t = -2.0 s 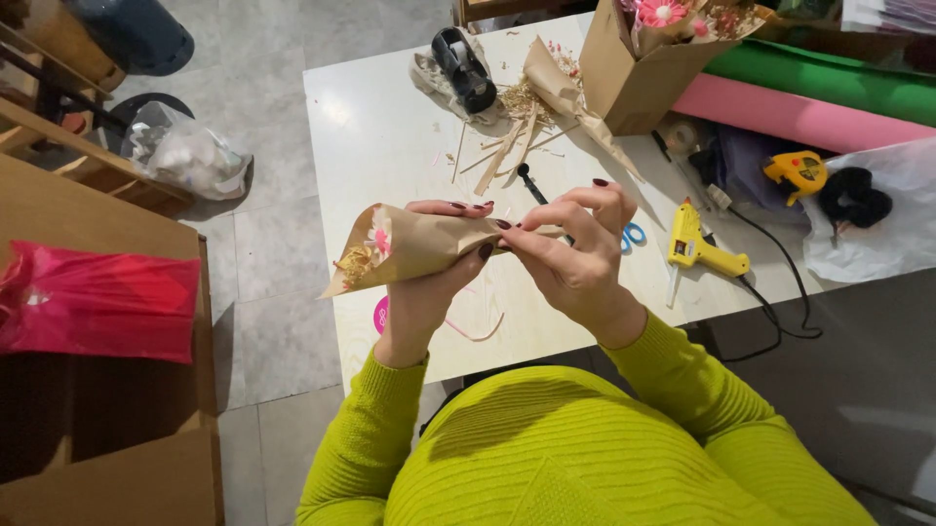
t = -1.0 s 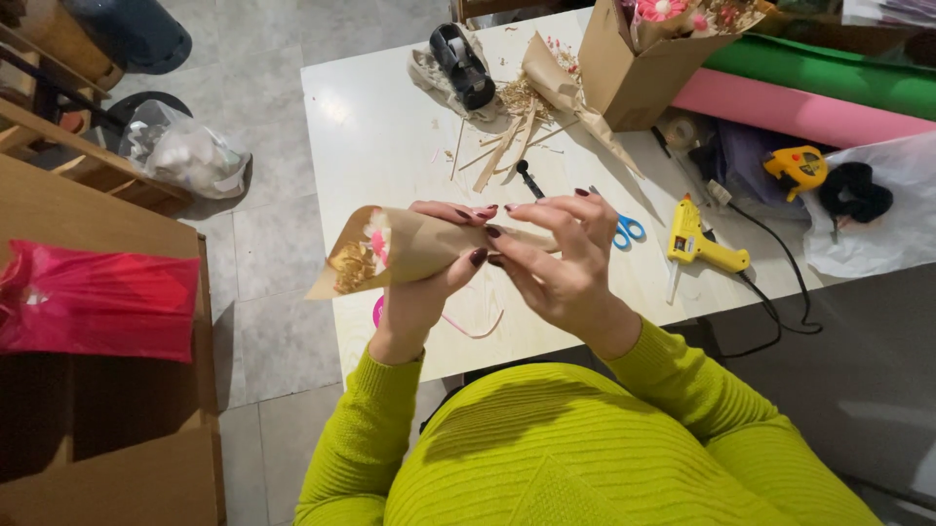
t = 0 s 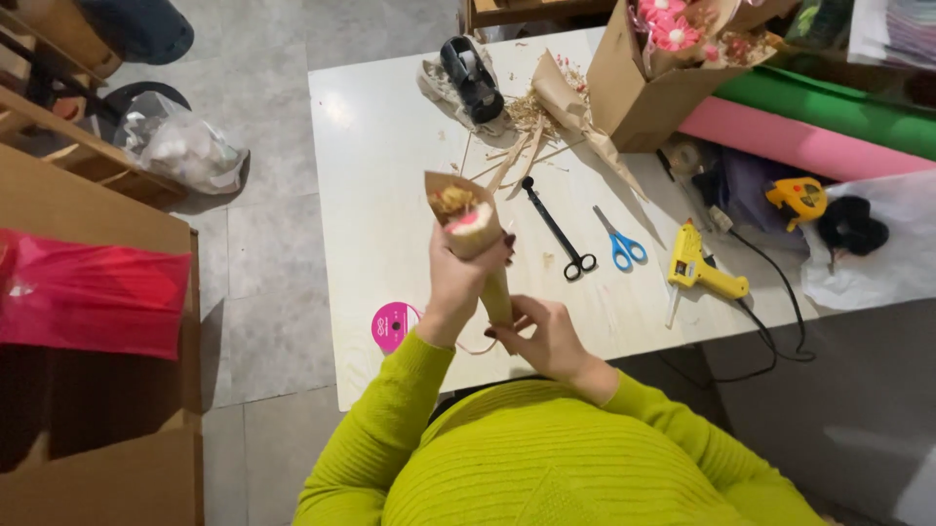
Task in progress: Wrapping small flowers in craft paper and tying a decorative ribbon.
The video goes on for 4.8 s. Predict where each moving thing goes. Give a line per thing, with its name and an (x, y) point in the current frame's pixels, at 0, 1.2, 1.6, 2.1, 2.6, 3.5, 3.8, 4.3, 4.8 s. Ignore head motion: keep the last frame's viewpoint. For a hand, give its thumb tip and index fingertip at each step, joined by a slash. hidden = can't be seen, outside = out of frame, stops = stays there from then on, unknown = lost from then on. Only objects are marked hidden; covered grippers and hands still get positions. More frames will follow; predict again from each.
small flower bouquet in kraft paper cone: (480, 248) (494, 273) (498, 265) (511, 255) stops
magenta ribbon spool: (395, 327) (395, 327) (395, 327) (392, 327) (344, 281) (374, 280) stops
thin pale pink ribbon: (475, 351) (475, 351) (475, 351) (437, 336) (438, 338) (438, 355) (417, 343) (421, 346) (425, 347)
left hand: (504, 244)/(479, 213) (435, 270)/(409, 232) (381, 310)/(372, 283) (404, 341)/(380, 296) (361, 293)/(329, 253) (391, 331)/(397, 317) (358, 349)/(356, 340) (390, 333)/(389, 332) (415, 353)/(416, 347)
right hand: (492, 329)/(495, 313) (489, 292)/(501, 263) (504, 298)/(514, 258) (450, 348)/(457, 344) (522, 378)/(522, 373) (483, 360)/(481, 346) (594, 274)/(597, 252) (616, 282)/(623, 258) (621, 292)/(620, 269)

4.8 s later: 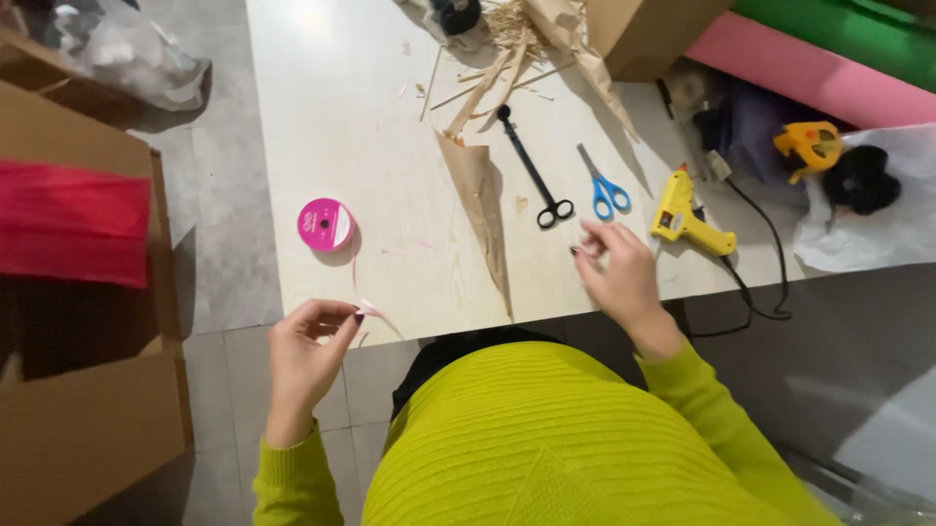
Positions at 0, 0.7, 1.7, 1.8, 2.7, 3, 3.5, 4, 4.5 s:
thin pale pink ribbon: (366, 307) (337, 317) (322, 319) (304, 316) (319, 305) (279, 285) (268, 302) (273, 291) (284, 273)
left hand: (353, 314)/(354, 307) (296, 347)/(293, 340) (311, 380)/(320, 370) (300, 380)/(312, 368) (268, 278)/(264, 273) (277, 253)/(308, 263) (221, 305)/(238, 311) (256, 295)/(281, 272) (276, 272)/(281, 264)
right hand: (583, 250)/(583, 224) (534, 211)/(541, 197) (373, 338)/(365, 330) (363, 344)/(357, 336) (363, 289)/(362, 285) (291, 307)/(295, 297) (309, 287)/(316, 297) (294, 286)/(295, 298) (305, 266)/(313, 284)

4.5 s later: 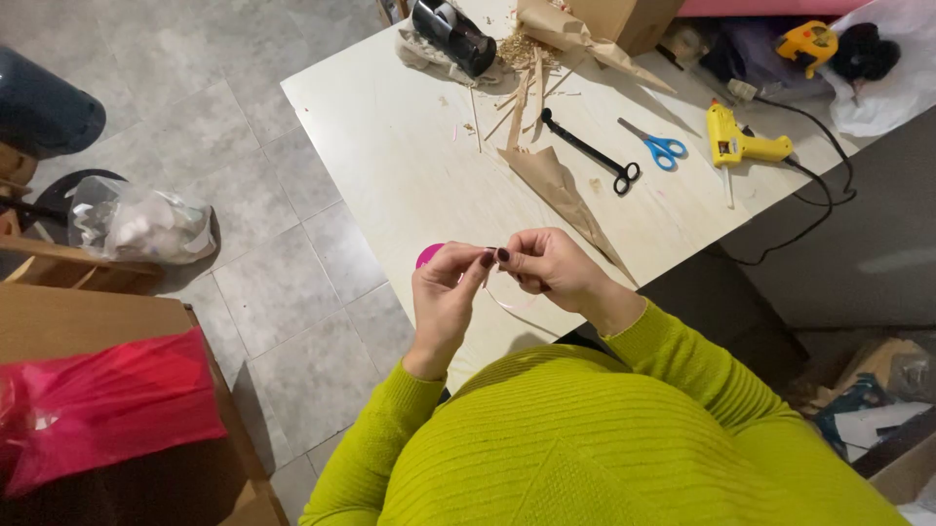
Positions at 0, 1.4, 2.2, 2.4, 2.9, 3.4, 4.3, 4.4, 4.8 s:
left hand: (488, 263)/(491, 255) (476, 258)/(478, 250) (480, 254)/(482, 248) (482, 256)/(483, 249) (487, 260)/(469, 237) (485, 260)/(473, 242) (485, 272)/(489, 275) stops
right hand: (505, 252)/(512, 269) (507, 248)/(502, 237) (504, 251)/(495, 250) (502, 257)/(493, 256) (500, 253)/(493, 251) (503, 269)/(487, 263) (502, 261)/(496, 263) (504, 261)/(499, 260) (501, 277)/(501, 268)

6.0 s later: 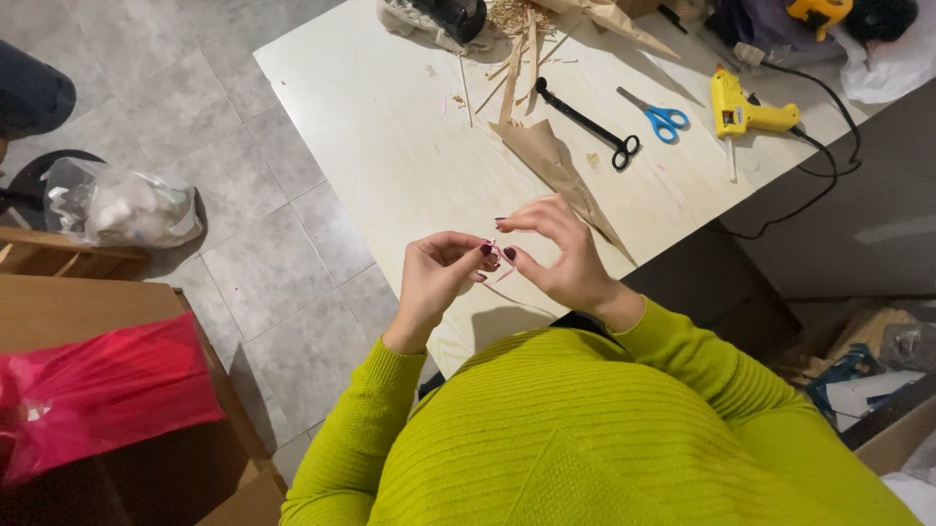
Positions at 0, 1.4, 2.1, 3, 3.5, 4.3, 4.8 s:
left hand: (480, 249)/(485, 245) (482, 266)/(488, 266) (481, 264)/(486, 256) (493, 250)/(491, 233) (483, 245)/(486, 241) (483, 253)/(482, 247) (480, 246)/(469, 244)
right hand: (512, 252)/(504, 226) (502, 259)/(494, 253) (500, 255)/(489, 250) (511, 241)/(504, 236) (507, 233)/(497, 231) (511, 227)/(507, 227) (500, 238)/(490, 240)

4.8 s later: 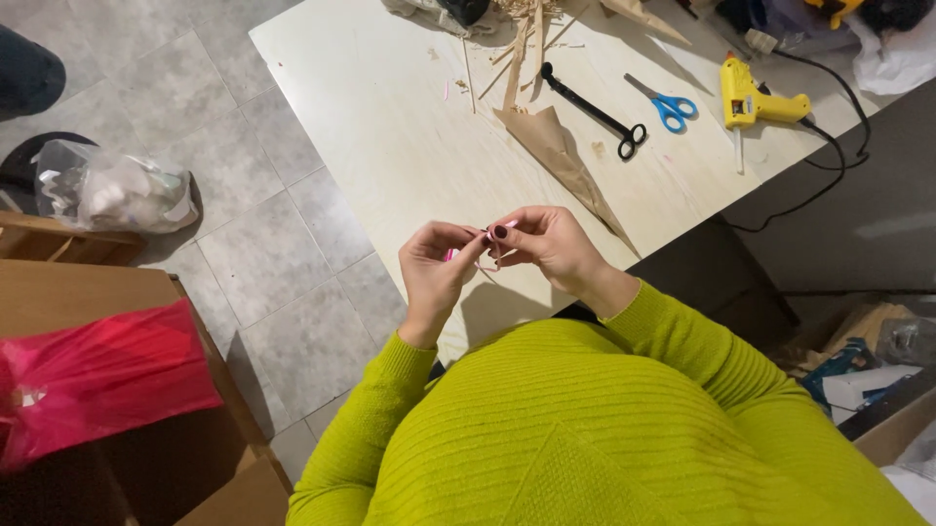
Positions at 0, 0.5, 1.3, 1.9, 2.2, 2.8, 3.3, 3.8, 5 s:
left hand: (482, 237)/(471, 235) (472, 233)/(459, 227) (476, 236)/(466, 224) (469, 237)/(458, 225) (469, 239)/(462, 227) (477, 233)/(476, 229) (465, 232)/(467, 233) (478, 240)/(463, 223) (454, 231)/(463, 218)
right hand: (503, 229)/(492, 232) (503, 228)/(489, 224) (505, 235)/(489, 216) (496, 249)/(484, 230) (501, 233)/(490, 223) (500, 228)/(490, 220) (505, 234)/(495, 226) (502, 228)/(494, 228) (497, 235)/(489, 238)

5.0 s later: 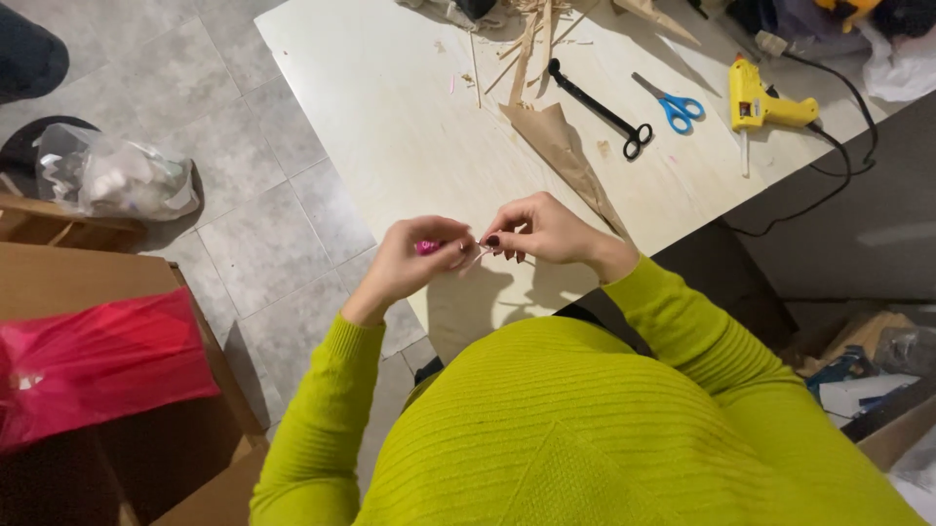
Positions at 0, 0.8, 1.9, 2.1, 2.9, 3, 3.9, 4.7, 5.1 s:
thin pale pink ribbon: (478, 250) (485, 237) (489, 236) (496, 241) (480, 248) (481, 248) (483, 240) stops
left hand: (454, 234)/(463, 221) (468, 240)/(476, 234) (472, 245)/(480, 244) (479, 251)/(486, 249) (484, 259)/(467, 249) (484, 260)/(466, 251) (471, 255)/(479, 247) (469, 252)/(475, 246) (457, 238)/(463, 234)
right hand: (496, 238)/(488, 241) (487, 259)/(485, 255) (501, 220)/(497, 220) (507, 214)/(516, 202) (484, 241)/(487, 245) (483, 244)/(486, 247) (498, 237)/(481, 225) stops

